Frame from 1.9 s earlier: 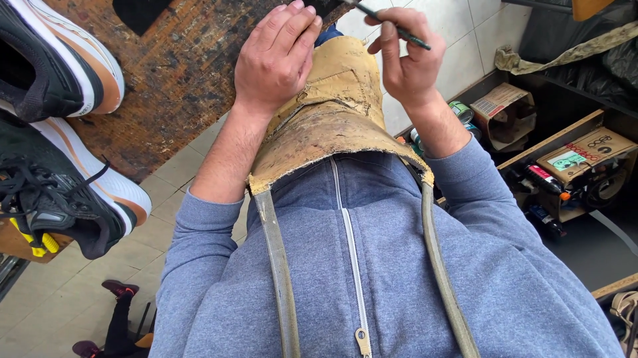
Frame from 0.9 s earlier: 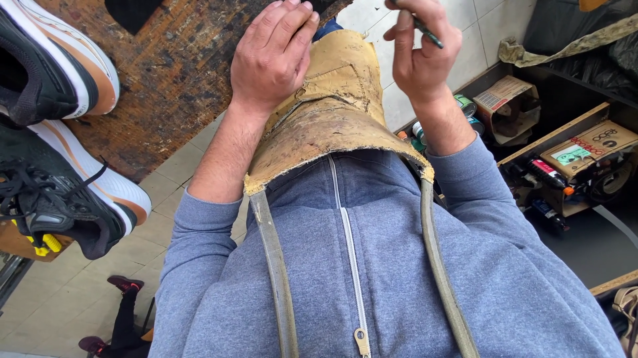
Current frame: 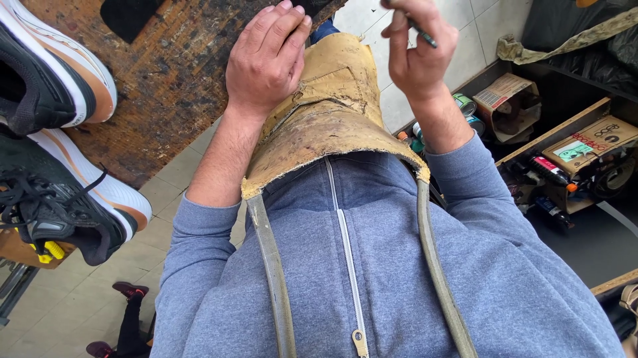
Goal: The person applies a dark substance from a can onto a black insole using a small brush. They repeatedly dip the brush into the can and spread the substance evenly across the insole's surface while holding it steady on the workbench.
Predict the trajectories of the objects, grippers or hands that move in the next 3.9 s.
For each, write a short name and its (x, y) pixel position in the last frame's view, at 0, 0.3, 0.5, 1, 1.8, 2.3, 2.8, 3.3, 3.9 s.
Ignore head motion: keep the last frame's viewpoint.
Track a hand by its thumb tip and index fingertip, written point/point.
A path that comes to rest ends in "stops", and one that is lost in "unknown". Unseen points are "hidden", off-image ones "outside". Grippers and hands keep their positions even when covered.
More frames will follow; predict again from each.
small green-handled brush: (405, 17) (365, 28) (392, 17) (383, 18) (411, 12) (388, 10) (364, 18) (356, 18) (368, 17)
right hand: (399, 13)/(392, 6) (372, 30)/(365, 21) (392, 20)/(382, 14) (384, 19)/(375, 12) (402, 8)/(392, 2) (382, 5)/(373, 1) (360, 16)/(350, 10) (354, 19)/(344, 13) (366, 17)/(355, 15)

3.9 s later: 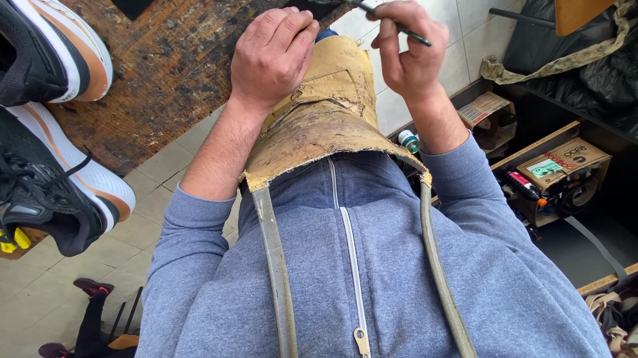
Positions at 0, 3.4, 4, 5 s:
small green-handled brush: (386, 20) hidden outside (341, 4)
left hand: (314, 27)/(315, 21) (287, 49)/(293, 22) (287, 47)/(298, 19) (287, 47)/(298, 21)
right hand: (384, 19)/(373, 16) outside (355, 1)/outside (342, 3)/outside

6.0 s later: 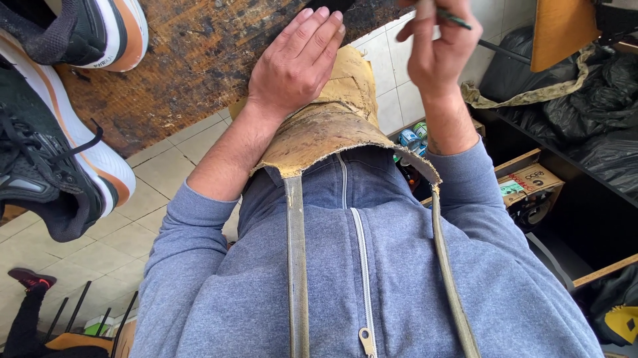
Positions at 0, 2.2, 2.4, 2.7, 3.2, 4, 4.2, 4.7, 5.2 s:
small green-handled brush: (431, 10) hidden outside outside outside (404, 3) outside outside outside
left hand: (335, 47)/(344, 27) (352, 24)/(358, 5) (346, 38)/(356, 14) (339, 43)/(350, 19) (325, 44)/(341, 22) stops

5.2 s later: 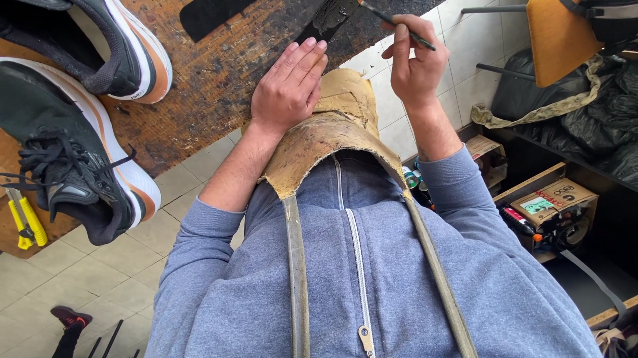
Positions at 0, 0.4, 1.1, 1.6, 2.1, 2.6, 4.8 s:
small green-handled brush: (396, 25) (380, 36) (372, 33) (392, 30) (375, 40) (380, 38) hidden
left hand: (318, 73)/(328, 54) (317, 73)/(328, 54) (317, 73)/(328, 53) (318, 73)/(328, 54) (319, 74)/(328, 54) (318, 74)/(328, 54) (303, 72)/(311, 57)
right hand: (398, 30)/(392, 24) (383, 40)/(376, 34) (379, 37)/(372, 31) (396, 34)/(391, 27) (381, 42)/(374, 36) (382, 44)/(375, 37) unknown

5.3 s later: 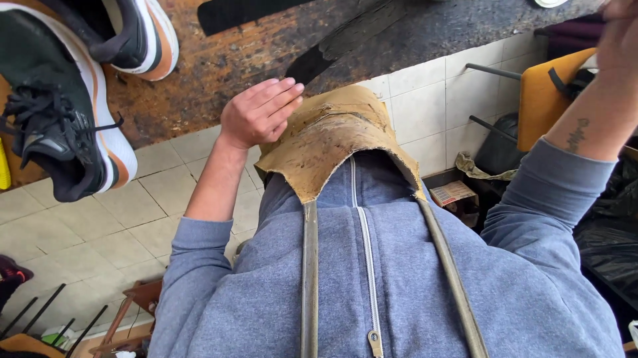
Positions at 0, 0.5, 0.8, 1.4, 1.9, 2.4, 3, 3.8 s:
small green-handled brush: hidden (378, 98) (344, 81) (335, 78) (337, 82) (338, 77) (330, 78) (333, 83)

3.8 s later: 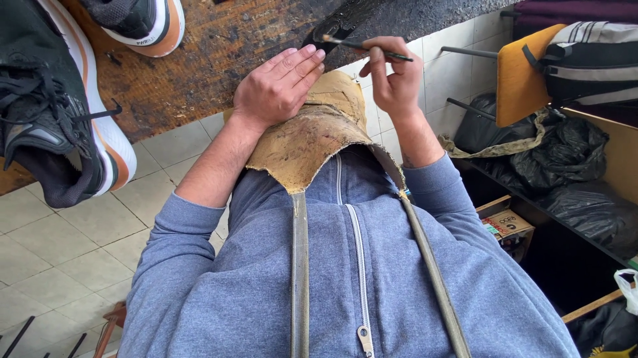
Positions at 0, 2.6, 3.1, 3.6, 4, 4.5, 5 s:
small green-handled brush: (368, 49) hidden (402, 45) (405, 49) (407, 51) (381, 61) (398, 57)
left hand: (311, 79)/(325, 63) (296, 61)/(299, 41) (308, 63)/(320, 47) stops

